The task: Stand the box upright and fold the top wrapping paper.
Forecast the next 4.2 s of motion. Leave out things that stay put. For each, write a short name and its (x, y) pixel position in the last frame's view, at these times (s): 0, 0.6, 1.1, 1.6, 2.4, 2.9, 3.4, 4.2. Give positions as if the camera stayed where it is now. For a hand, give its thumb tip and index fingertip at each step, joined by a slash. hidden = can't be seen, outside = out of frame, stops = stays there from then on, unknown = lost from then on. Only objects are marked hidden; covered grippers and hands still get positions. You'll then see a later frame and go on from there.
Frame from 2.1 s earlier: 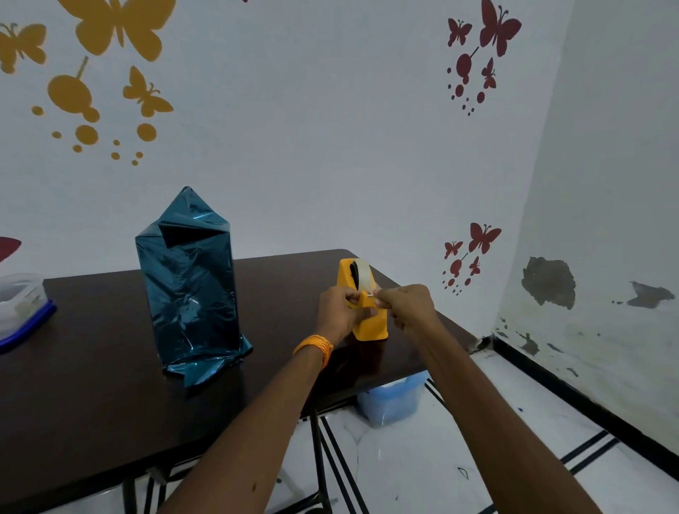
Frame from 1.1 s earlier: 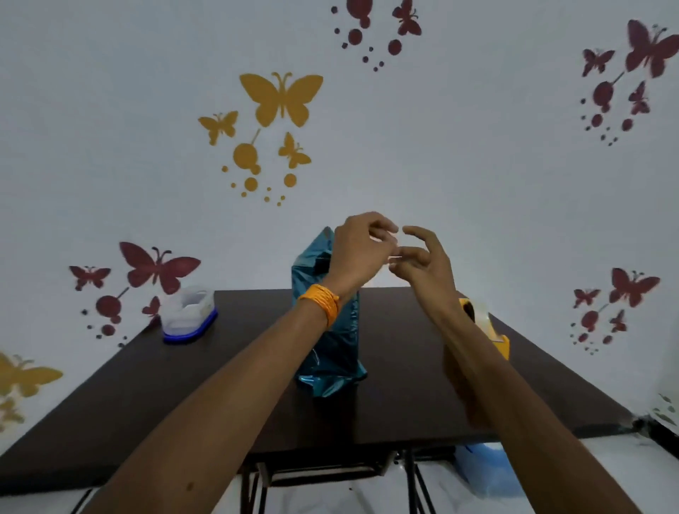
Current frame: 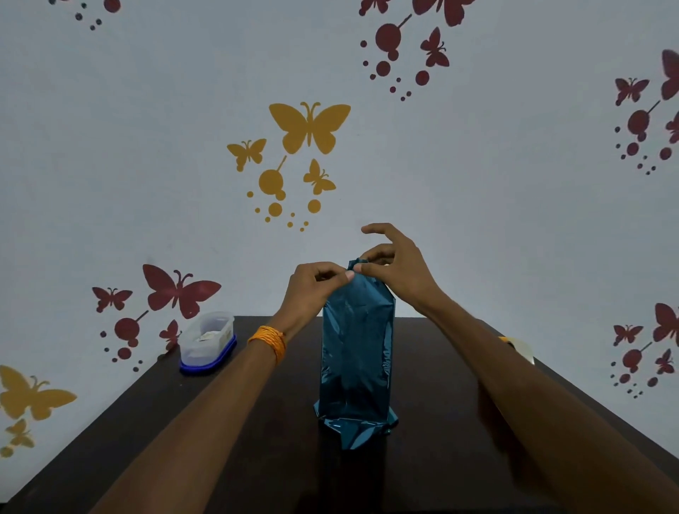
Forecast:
left hand: (353, 272)/(354, 277) (351, 274)/(354, 279) (350, 275)/(352, 277) (350, 273)/(354, 276) (350, 274)/(354, 276) (347, 270)/(341, 265) (349, 271)/(352, 269) (355, 268)/(353, 271)
right hand: (355, 266)/(363, 231) (357, 272)/(340, 233) (359, 265)/(347, 229) (364, 262)/(343, 235) (354, 266)/(343, 227) (351, 268)/(345, 225) (354, 264)/(344, 232) (360, 260)/(363, 225)

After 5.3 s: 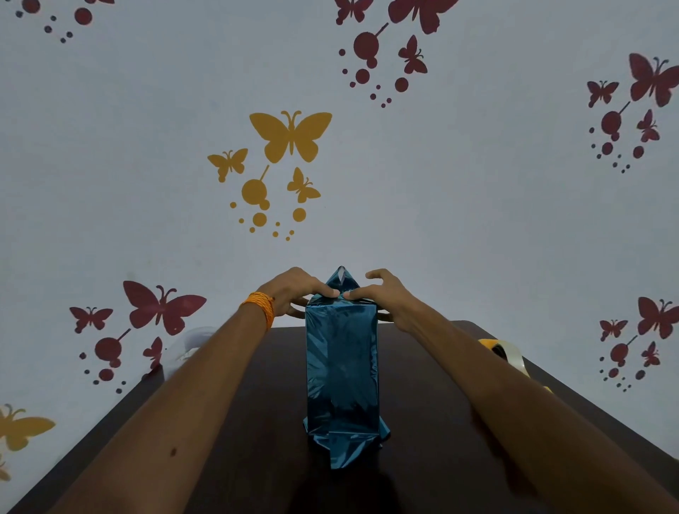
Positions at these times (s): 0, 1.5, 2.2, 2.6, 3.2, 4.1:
strip of clear tape: hidden (374, 267) (356, 277) (364, 273) (346, 286) hidden
right hand: (344, 296)/(364, 278) (373, 264)/(377, 273) (359, 279)/(361, 281) (367, 278)/(359, 263) (357, 297)/(337, 279) (364, 300)/(362, 302)

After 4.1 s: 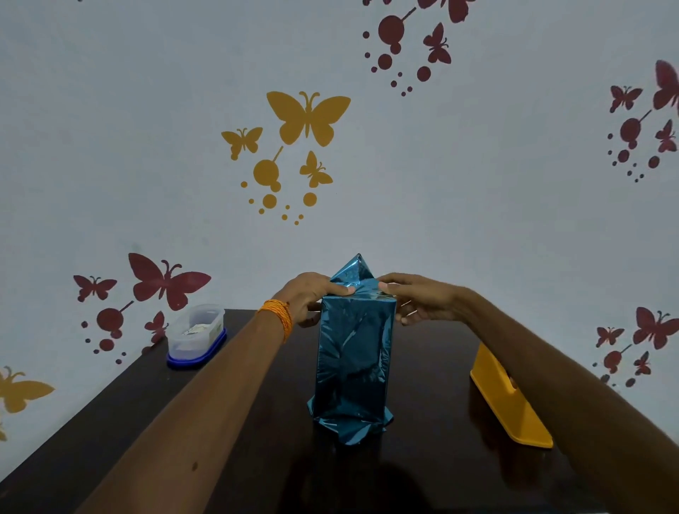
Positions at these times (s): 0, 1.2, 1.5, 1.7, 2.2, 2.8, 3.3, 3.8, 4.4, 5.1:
strip of clear tape: hidden hidden hidden hidden hidden hidden (545, 396) (503, 360) (395, 256) (334, 269)
left hand: (355, 290)/(343, 293) (355, 291)/(347, 298) (339, 243)/(318, 265) (371, 230)/(369, 218) (526, 406)/(518, 403) (541, 414)/(516, 394) (536, 415)/(514, 389) (499, 333)/(500, 353) (400, 268)/(401, 255) (338, 269)/(331, 257)
right hand: (377, 288)/(373, 290) (395, 287)/(379, 297) (438, 297)/(431, 303) (499, 298)/(498, 293) (533, 372)/(548, 388) (538, 387)/(553, 401) (549, 403)/(563, 426) (504, 364)/(506, 372) (403, 280)/(395, 278) (344, 279)/(358, 276)

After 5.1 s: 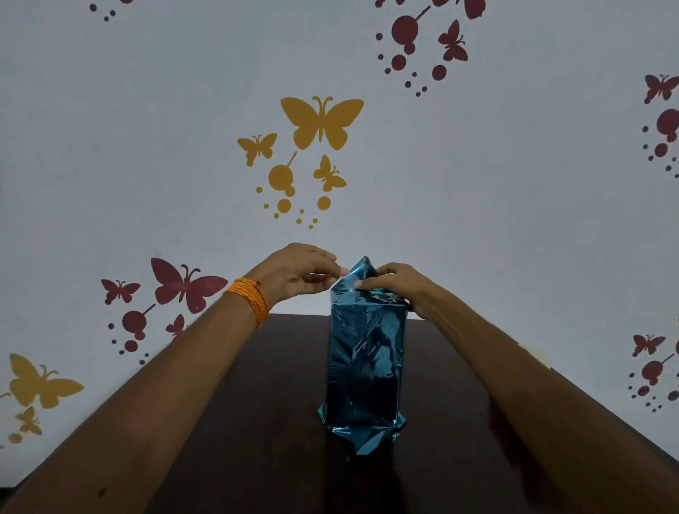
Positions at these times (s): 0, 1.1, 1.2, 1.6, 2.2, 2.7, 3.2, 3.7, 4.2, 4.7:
left hand: (346, 274)/(340, 262) (350, 270)/(344, 258) (350, 270)/(343, 258) (347, 273)/(341, 262) (346, 277)/(341, 267) (350, 291)/(343, 285) (349, 294)/(338, 283) (340, 292)/(331, 285) (351, 297)/(345, 292) (335, 291)/(348, 305)
right hand: (354, 284)/(368, 281) (368, 282)/(361, 284) (366, 281)/(363, 287) (353, 283)/(357, 291) (353, 293)/(354, 288) (355, 299)/(350, 280) (355, 300)/(353, 283) (354, 298)/(353, 284) (354, 300)/(355, 287) (355, 299)/(357, 289)

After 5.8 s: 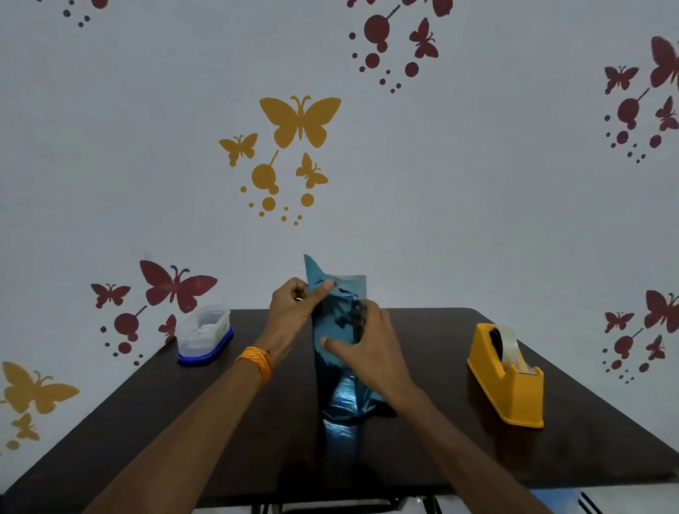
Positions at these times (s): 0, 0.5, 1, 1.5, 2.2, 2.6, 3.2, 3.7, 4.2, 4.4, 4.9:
strip of clear tape: hidden hidden hidden hidden hidden (530, 378) (502, 329) hidden hidden hidden hidden
left hand: (329, 279)/(313, 299) (322, 305)/(309, 280) (348, 309)/(331, 283) (444, 339)/(438, 350) (521, 393)/(504, 370) (522, 394)/(506, 372) (464, 327)/(470, 320) (314, 253)/(332, 262) (339, 265)/(337, 281) (341, 279)/(338, 283) (338, 276)/(334, 266)
right hand: (321, 343)/(350, 307) (360, 335)/(369, 296) (374, 331)/(367, 303) (484, 330)/(481, 338) (517, 357)/(525, 362) (529, 388)/(536, 397) (496, 338)/(497, 319) (354, 266)/(362, 230) (347, 258)/(351, 233) (347, 268)/(348, 251) (345, 278)/(352, 245)

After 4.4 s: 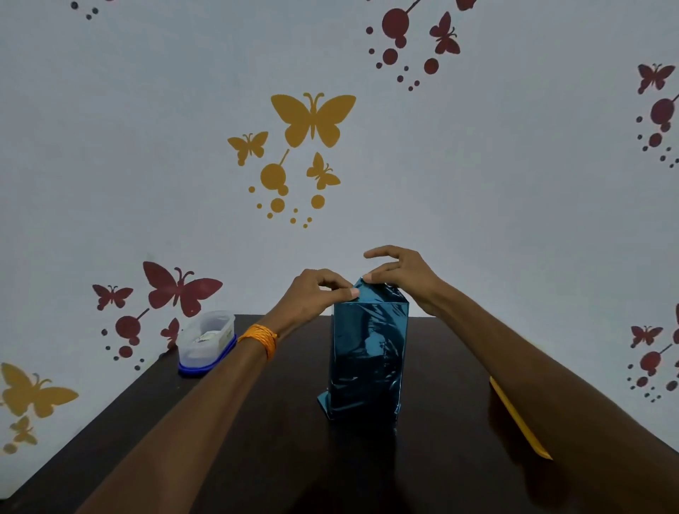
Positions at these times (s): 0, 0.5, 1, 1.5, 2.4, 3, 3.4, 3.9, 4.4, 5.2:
strip of clear tape: hidden hidden hidden hidden (386, 252) (365, 274) (366, 274) (361, 283) hidden hidden
left hand: (358, 290)/(355, 294) (354, 287)/(350, 275) (411, 294)/(387, 287) (428, 330)/(380, 297) (429, 332)/(382, 292) (427, 333)/(382, 291) (430, 334)/(383, 296) (428, 332)/(385, 291) (426, 333)/(384, 295) (384, 276)/(366, 268)
right hand: (364, 278)/(365, 258) (361, 288)/(369, 251) (376, 294)/(372, 257) (377, 262)/(378, 261) (381, 256)/(384, 258) (360, 273)/(362, 278) (358, 272)/(361, 277) (357, 281)/(360, 279) (375, 267)/(380, 285) (372, 290)/(368, 295)

